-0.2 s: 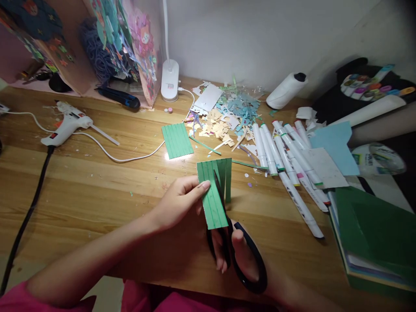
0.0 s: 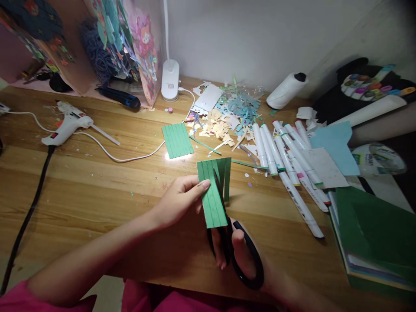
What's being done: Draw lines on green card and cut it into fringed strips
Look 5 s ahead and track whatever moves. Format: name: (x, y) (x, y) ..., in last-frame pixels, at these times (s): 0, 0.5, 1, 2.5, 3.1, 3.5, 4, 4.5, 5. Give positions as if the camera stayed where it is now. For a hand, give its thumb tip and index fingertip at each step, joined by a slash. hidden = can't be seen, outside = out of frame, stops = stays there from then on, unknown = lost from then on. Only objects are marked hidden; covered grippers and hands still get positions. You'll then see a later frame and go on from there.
black scissors: (228, 224) (230, 221) (230, 219) (219, 224) (220, 225) (220, 223) (220, 223) (227, 232) (223, 224)
lined green card: (214, 189) (217, 196) (217, 195) (199, 158) (200, 160) (203, 167) (203, 170) stops
left hand: (213, 183)/(205, 203) (216, 187)/(206, 209) (217, 187)/(207, 208) (203, 174)/(193, 191) (206, 177)/(193, 194) (209, 180)/(196, 196) (211, 183)/(197, 199) (212, 190)/(202, 210) (212, 184)/(202, 201)
right hand: (236, 230)/(223, 261) (236, 223)/(215, 251) (234, 219)/(216, 248) (234, 234)/(214, 252) (231, 234)/(218, 253) (234, 234)/(217, 250) (231, 232)/(218, 251) (248, 261)/(223, 269) (228, 236)/(223, 259)

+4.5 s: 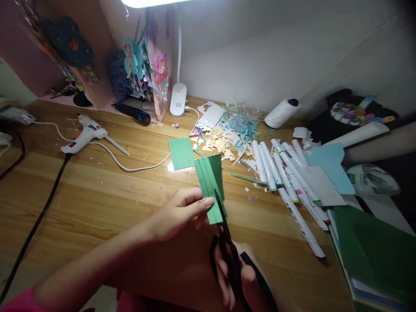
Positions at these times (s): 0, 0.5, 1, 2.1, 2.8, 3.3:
black scissors: (228, 244) (224, 237) hidden (224, 235) (226, 244) (227, 242)
lined green card: (211, 186) (209, 185) (221, 194) (216, 191) (216, 202) (215, 201)
left hand: (215, 201)/(205, 221) (215, 196)/(205, 213) (212, 195)/(199, 216) (214, 194)/(203, 215) (207, 187)/(201, 206) (208, 187)/(200, 207)
right hand: (248, 271)/(224, 284) (230, 248)/(224, 274) unknown

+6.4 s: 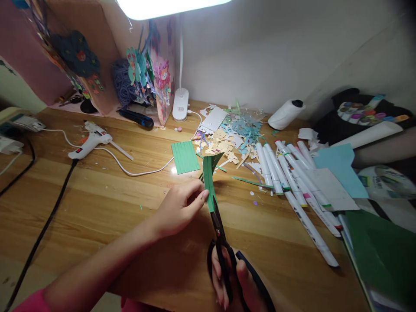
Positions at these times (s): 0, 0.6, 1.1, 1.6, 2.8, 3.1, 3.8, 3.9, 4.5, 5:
black scissors: (222, 244) (224, 244) (224, 243) (225, 241) (227, 242) stops
lined green card: (209, 178) (208, 177) (210, 178) (214, 187) (215, 195) (215, 195) (215, 201) (217, 204) stops
left hand: (208, 193)/(199, 206) (209, 191)/(201, 205) (211, 194)/(202, 208) (217, 198)/(208, 213) (214, 196)/(208, 213) (213, 194)/(207, 212) (212, 194)/(209, 213) (213, 195)/(208, 214) (214, 197)/(210, 217) (211, 193)/(204, 209)
right hand: (219, 277)/(207, 263) (236, 260)/(217, 279) (235, 259)/(220, 278) (242, 258)/(221, 274) (241, 264)/(223, 277) (238, 261)/(223, 277) (241, 270)/(223, 278) (241, 269)/(223, 279) (237, 261)/(227, 279) (239, 272)/(223, 280)

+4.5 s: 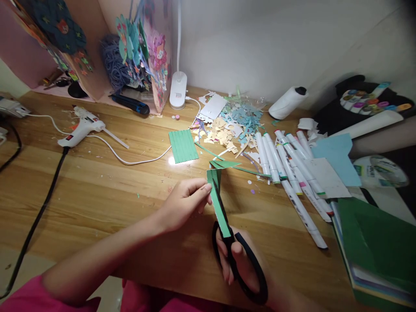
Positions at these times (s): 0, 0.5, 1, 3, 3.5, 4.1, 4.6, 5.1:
black scissors: (227, 230) (224, 230) (224, 230) (289, 165) stops
lined green card: (216, 191) (214, 192) (216, 195) (245, 221) stops
left hand: (213, 184)/(208, 204) (209, 181)/(202, 197) (212, 185)/(205, 199) unknown
right hand: (235, 244)/(223, 261) (236, 254)/(219, 262) (238, 253)/(219, 264) (393, 154)/(397, 151) (366, 160)/(368, 155) (352, 167)/(354, 162) (351, 167)/(352, 165) (396, 157)/(404, 166)

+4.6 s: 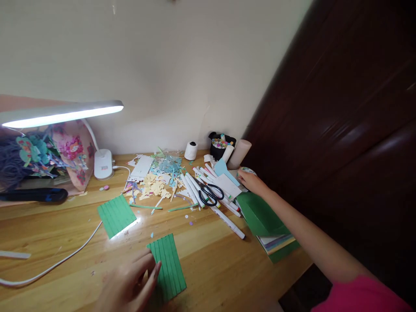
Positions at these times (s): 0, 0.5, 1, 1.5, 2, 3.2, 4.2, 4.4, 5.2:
lined green card: (168, 266) (168, 266) (164, 267) (165, 269) (190, 267) (193, 274) stops
piece of clear tape: hidden (230, 179) (164, 228) (176, 221) (195, 215) (178, 238) (191, 221) (191, 225) (190, 225)
left hand: (160, 268)/(152, 288) (162, 264)/(167, 255) (190, 296)/(178, 253) (158, 260)/(150, 251) (183, 256)/(178, 269) (172, 237)/(169, 247) (167, 241)/(167, 235) (176, 245)/(175, 234) (168, 237)/(170, 243)
right hand: (235, 179)/(236, 178) (229, 175)/(236, 176) (163, 223)/(171, 221) (176, 214)/(181, 213) (198, 203)/(201, 205) (184, 234)/(186, 232) (196, 218)/(198, 217) stops

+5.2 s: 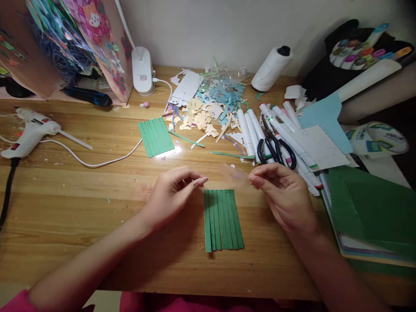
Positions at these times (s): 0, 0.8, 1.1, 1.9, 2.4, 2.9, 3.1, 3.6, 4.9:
piece of clear tape: (238, 177) (226, 186) (220, 185) (219, 186) (219, 185) (218, 199) (223, 201) (231, 195) (222, 187)
left hand: (205, 180)/(205, 186) (211, 183)/(214, 175) (207, 180)/(207, 184) (207, 186)/(209, 188) (207, 181)/(207, 167) (214, 204)/(226, 171) (219, 209)/(225, 171) (228, 203)/(224, 199) (207, 184)/(209, 186)
right hand: (250, 177)/(254, 174) (237, 185)/(241, 181) (232, 183)/(236, 181) (231, 182)/(232, 181) (230, 186)/(232, 181) (223, 202)/(221, 190) (232, 201)/(233, 204) (241, 189)/(248, 187) (234, 183)/(237, 178)

